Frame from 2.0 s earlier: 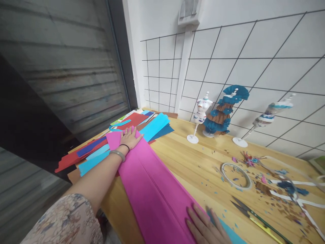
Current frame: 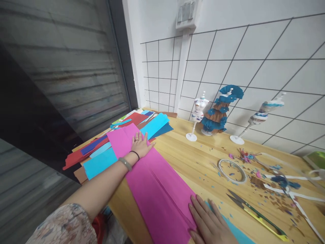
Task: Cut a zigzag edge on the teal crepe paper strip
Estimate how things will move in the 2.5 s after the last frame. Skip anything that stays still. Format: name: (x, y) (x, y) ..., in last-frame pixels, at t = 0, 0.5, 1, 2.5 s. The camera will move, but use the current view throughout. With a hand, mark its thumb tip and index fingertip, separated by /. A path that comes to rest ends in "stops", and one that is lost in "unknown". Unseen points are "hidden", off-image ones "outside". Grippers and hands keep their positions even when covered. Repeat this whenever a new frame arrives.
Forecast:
left hand: (154, 143)/(146, 133) (145, 131)/(137, 127) (144, 129)/(137, 125) (147, 138)/(144, 129)

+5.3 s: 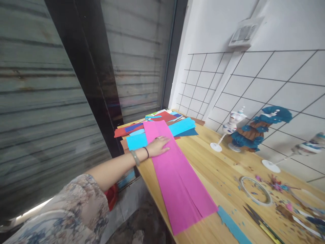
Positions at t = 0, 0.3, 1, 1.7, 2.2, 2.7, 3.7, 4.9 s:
pink crepe paper sheet: (174, 171) (174, 171) (174, 167) (175, 164) (219, 160) (193, 178) (194, 167) (195, 170)
left hand: (170, 149)/(172, 141) (161, 137)/(161, 133) unknown

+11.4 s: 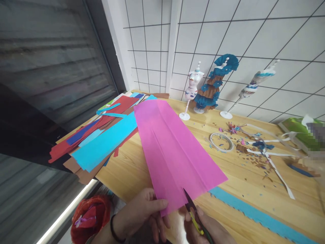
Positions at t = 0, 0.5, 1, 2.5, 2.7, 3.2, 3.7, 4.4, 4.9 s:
yellow and black thread snips: hidden hidden (193, 210) (188, 197) (187, 196) (186, 195) (184, 188) (181, 182) (180, 179)

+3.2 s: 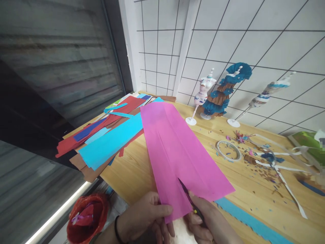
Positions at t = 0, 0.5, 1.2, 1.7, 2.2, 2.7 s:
yellow and black thread snips: (192, 203) (190, 196) (187, 188) (185, 185) (183, 181) (181, 177)
right hand: (187, 190)/(193, 212) (187, 185)/(194, 210) (183, 180)/(188, 202) (181, 177)/(183, 195) unknown

